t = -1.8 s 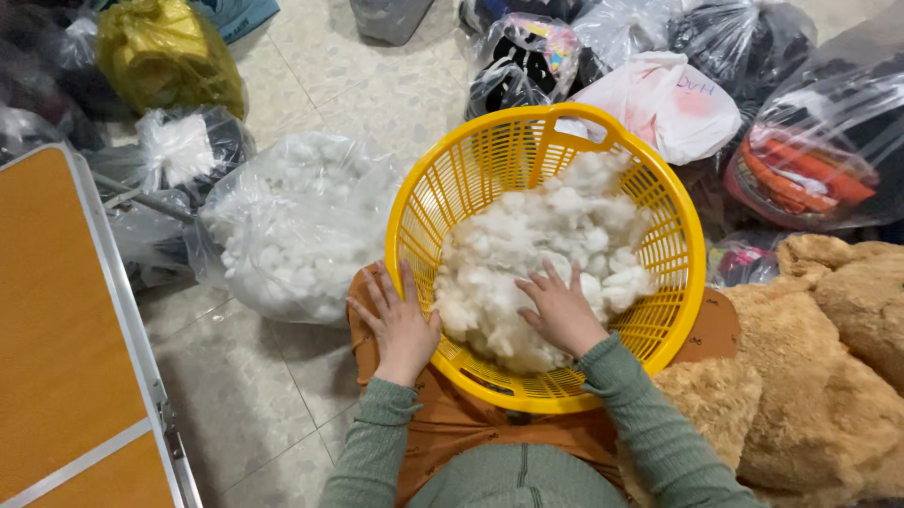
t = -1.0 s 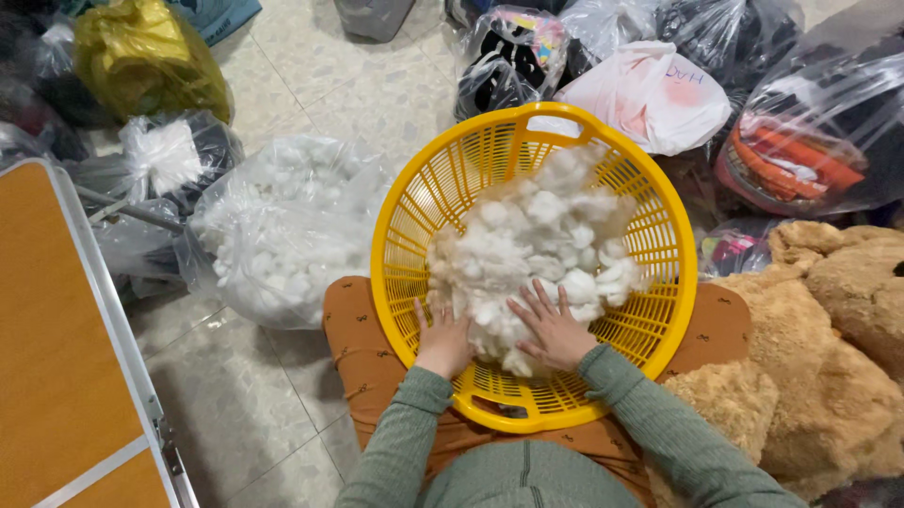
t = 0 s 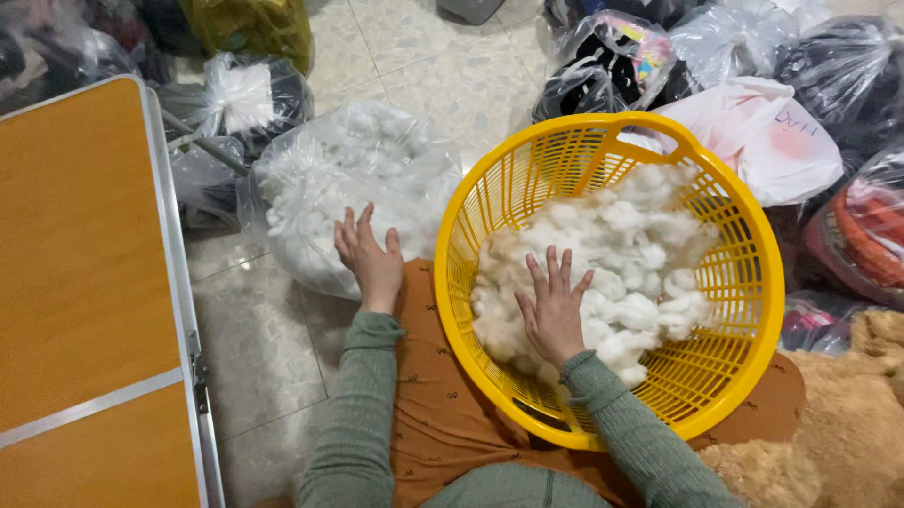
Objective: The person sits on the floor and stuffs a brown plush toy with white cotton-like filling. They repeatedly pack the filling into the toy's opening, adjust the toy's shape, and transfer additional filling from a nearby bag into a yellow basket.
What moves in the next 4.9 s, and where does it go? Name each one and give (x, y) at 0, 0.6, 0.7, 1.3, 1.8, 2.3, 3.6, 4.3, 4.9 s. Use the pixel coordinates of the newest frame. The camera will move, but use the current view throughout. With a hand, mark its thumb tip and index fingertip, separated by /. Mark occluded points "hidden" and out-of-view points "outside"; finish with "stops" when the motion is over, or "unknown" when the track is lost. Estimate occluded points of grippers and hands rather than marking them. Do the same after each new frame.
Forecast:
clear plastic bag of white filling: (353, 198) (355, 190) (359, 194) (347, 176) (353, 205) (341, 208) (348, 221) stops
handful of white filling: hidden hidden hidden hidden hidden hidden (341, 242) (307, 186) (534, 212)
left hand: (395, 231)/(371, 203) (409, 258)/(374, 227) (413, 270)/(395, 259) (386, 245)/(388, 249) (389, 306)/(393, 312) (335, 203)/(334, 206) (366, 254)/(368, 249) (315, 212)/(298, 188) (528, 241)/(529, 185)
right hand: (517, 293)/(531, 254) (538, 283)/(549, 250) (537, 284)/(549, 250) (537, 282)/(548, 249) (526, 275)/(534, 240) (442, 230)/(435, 196) (429, 212)/(432, 183) (503, 227)/(509, 193) (587, 222)/(611, 194)

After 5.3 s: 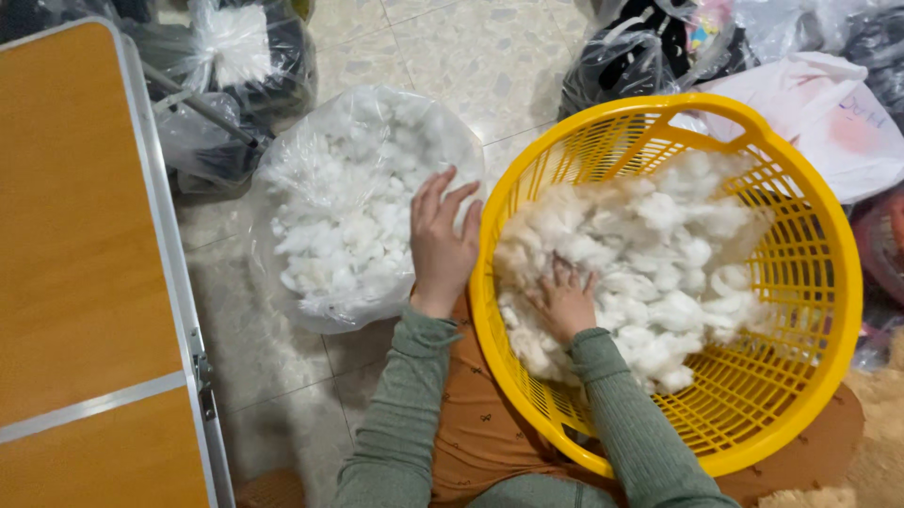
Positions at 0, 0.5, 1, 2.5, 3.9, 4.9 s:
handful of white filling: hidden hidden (318, 268) (631, 152) hidden hidden
left hand: (476, 209)/(472, 190) (362, 264)/(321, 234) (361, 302)/(329, 260) (579, 212)/(584, 160) (366, 245)/(306, 217) (342, 255)/(338, 239)
right hand: (531, 290)/(540, 270) (426, 255)/(422, 221) (369, 283)/(361, 242) (562, 281)/(638, 244) (428, 255)/(448, 203) (428, 243)/(445, 195)

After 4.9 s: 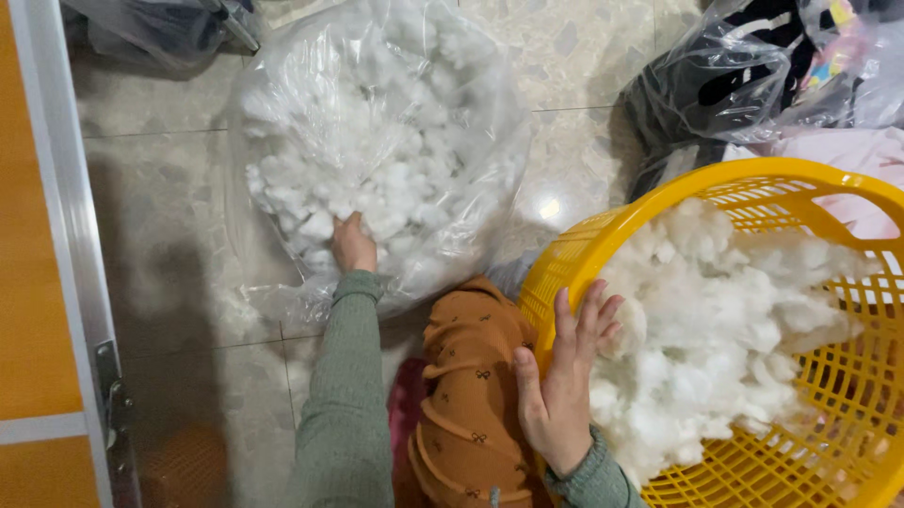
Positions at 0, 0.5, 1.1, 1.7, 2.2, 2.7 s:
handful of white filling: (343, 200) (345, 178) (776, 295) (706, 324) stops
left hand: (360, 234)/(359, 211) (355, 248)/(357, 210) (711, 430)/(797, 418) (672, 445)/(714, 403) (616, 370)/(607, 304) (401, 260)/(368, 224)
right hand: (522, 347)/(567, 290) (626, 427)/(682, 366) outside/(872, 486) (654, 408)/(707, 386) (623, 410)/(694, 374) (570, 393)/(622, 345)

